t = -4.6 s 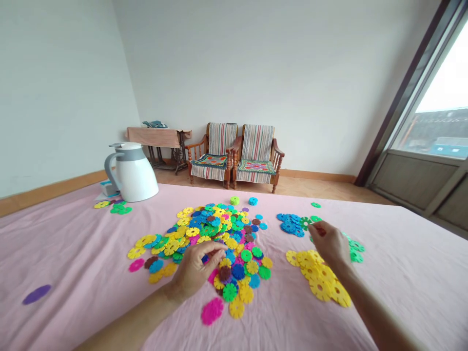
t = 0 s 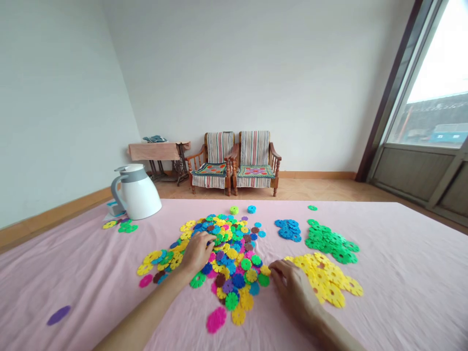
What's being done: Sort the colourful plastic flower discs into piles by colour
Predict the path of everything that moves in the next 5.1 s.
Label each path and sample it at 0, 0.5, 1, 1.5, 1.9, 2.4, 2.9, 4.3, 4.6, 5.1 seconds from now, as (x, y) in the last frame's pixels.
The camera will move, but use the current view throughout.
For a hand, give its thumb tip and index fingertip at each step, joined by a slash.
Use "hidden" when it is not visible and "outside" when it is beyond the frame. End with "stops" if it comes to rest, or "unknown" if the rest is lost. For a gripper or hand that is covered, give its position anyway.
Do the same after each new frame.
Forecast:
green flower disc: (218, 239) (217, 241) (246, 269) (319, 235) hidden hidden hidden hidden hidden hidden
left hand: (213, 243)/(217, 240) (220, 241)/(221, 240) (246, 268)/(244, 284) (203, 249)/(204, 250) (202, 243)/(207, 241) (201, 246)/(213, 234) (202, 247)/(207, 240) (235, 206)/(234, 202) (236, 208)/(234, 204) (221, 216)/(221, 221)
right hand: (275, 269)/(269, 276) (273, 269)/(268, 276) (252, 275)/(253, 282) (323, 233)/(322, 235) (305, 242)/(302, 242) (295, 248)/(290, 249) (293, 249)/(289, 251) (287, 249)/(283, 253) (288, 249)/(283, 254) (289, 253)/(283, 254)

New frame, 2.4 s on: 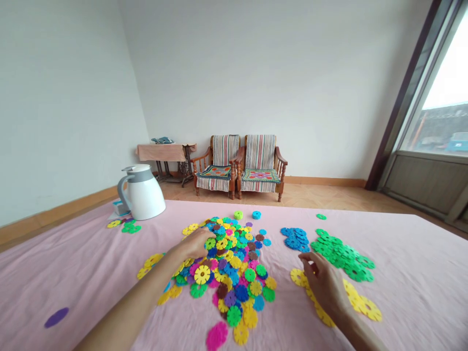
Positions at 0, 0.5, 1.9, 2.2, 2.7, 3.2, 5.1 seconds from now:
left hand: (204, 252)/(217, 239) (205, 253)/(211, 245) (240, 211)/(239, 207) (241, 212)/(239, 208) (226, 221)/(225, 226) (209, 258)/(215, 250) (204, 263)/(210, 262)
right hand: (304, 260)/(299, 261) (303, 261)/(298, 263) (296, 261)/(291, 265) (296, 261)/(291, 265) (298, 265)/(291, 266) (289, 270)/(281, 269) unknown

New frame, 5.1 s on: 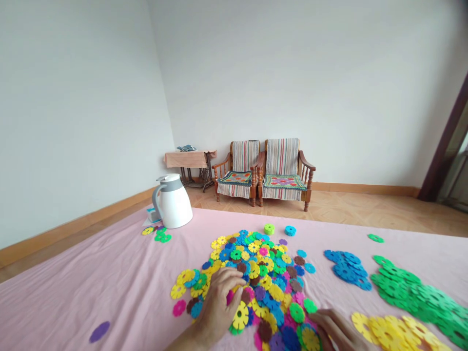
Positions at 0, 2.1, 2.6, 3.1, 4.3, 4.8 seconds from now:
yellow flower disc: (240, 316) (240, 316) (240, 316) (240, 316) (240, 316) (253, 312)
left hand: (242, 289)/(248, 288) (237, 285)/(243, 286) (237, 286)/(243, 287) (237, 284)/(243, 286) (246, 338)/(253, 306) (251, 326)/(266, 303)

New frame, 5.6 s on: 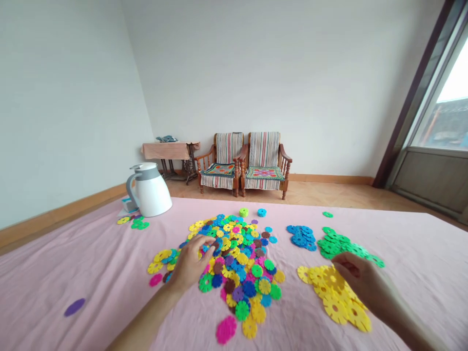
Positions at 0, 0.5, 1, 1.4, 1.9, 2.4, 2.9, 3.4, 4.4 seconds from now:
yellow flower disc: hidden hidden (177, 254) (250, 279) (264, 315) (277, 311) (337, 279) hidden hidden
yellow flower disc: hidden hidden hidden hidden hidden hidden hidden (233, 241) (306, 280)
left hand: (212, 248)/(215, 244) (175, 263)/(181, 254) (185, 256)/(185, 262) (247, 273)/(244, 276) (232, 264)/(233, 266) (235, 272)/(239, 274) (232, 258)/(239, 255) (232, 247)/(233, 253) (246, 259)/(248, 258)
right hand: (334, 264)/(331, 266) (287, 267)/(282, 270) (287, 275)/(281, 276) (267, 286)/(263, 288) (287, 302)/(284, 308) (286, 304)/(283, 306) (323, 265)/(322, 274) (315, 268)/(313, 278) (311, 277)/(312, 284)

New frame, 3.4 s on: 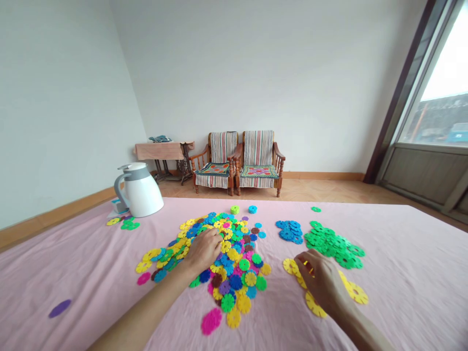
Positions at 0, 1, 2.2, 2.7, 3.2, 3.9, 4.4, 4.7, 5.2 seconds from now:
yellow flower disc: (222, 237) (288, 271) hidden hidden hidden hidden hidden hidden hidden
yellow flower disc: hidden hidden (225, 244) (224, 245) (222, 248) (280, 285) stops
yellow flower disc: hidden hidden hidden hidden hidden hidden (228, 232) (227, 230) (277, 281)
left hand: (220, 243)/(221, 249) (232, 254)/(235, 253) (223, 252)/(225, 243) (223, 253)/(223, 244) (222, 255)/(222, 246) (276, 288)/(277, 266) (224, 237)/(233, 231) (226, 235)/(234, 226) (280, 293)/(286, 281)
right hand: (297, 259)/(296, 269) (292, 268)/(294, 274) (310, 255)/(308, 260) (310, 255)/(308, 260) (311, 254)/(308, 259) (310, 254)/(308, 260) (309, 255)/(308, 261) (309, 254)/(308, 260) (313, 252)/(312, 259)

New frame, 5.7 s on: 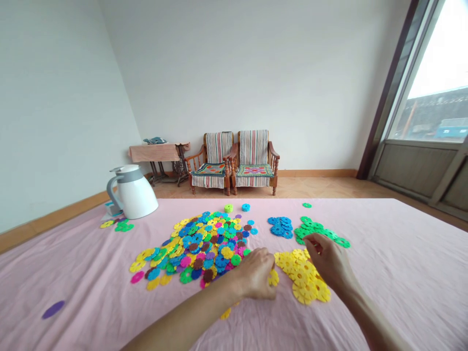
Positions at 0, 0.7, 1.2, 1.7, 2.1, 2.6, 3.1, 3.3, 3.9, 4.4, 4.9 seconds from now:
yellow flower disc: (273, 279) (286, 281) hidden hidden hidden hidden hidden hidden hidden hidden hidden
green flower disc: hidden hidden hidden hidden hidden hidden hidden (225, 254) (308, 230) hidden hidden
left hand: (276, 292)/(275, 275) (229, 254)/(235, 253) (218, 276)/(223, 273) (211, 259)/(218, 258) (211, 254)/(218, 250) stops
right hand: (308, 242)/(305, 247) (297, 247)/(295, 253) (259, 280)/(246, 272) (246, 270)/(236, 267) (220, 281)/(219, 258) (233, 240)/(228, 231) (230, 253)/(226, 253) (228, 259)/(223, 263) (314, 228)/(312, 228) (261, 232)/(259, 232) (235, 233)/(238, 231)

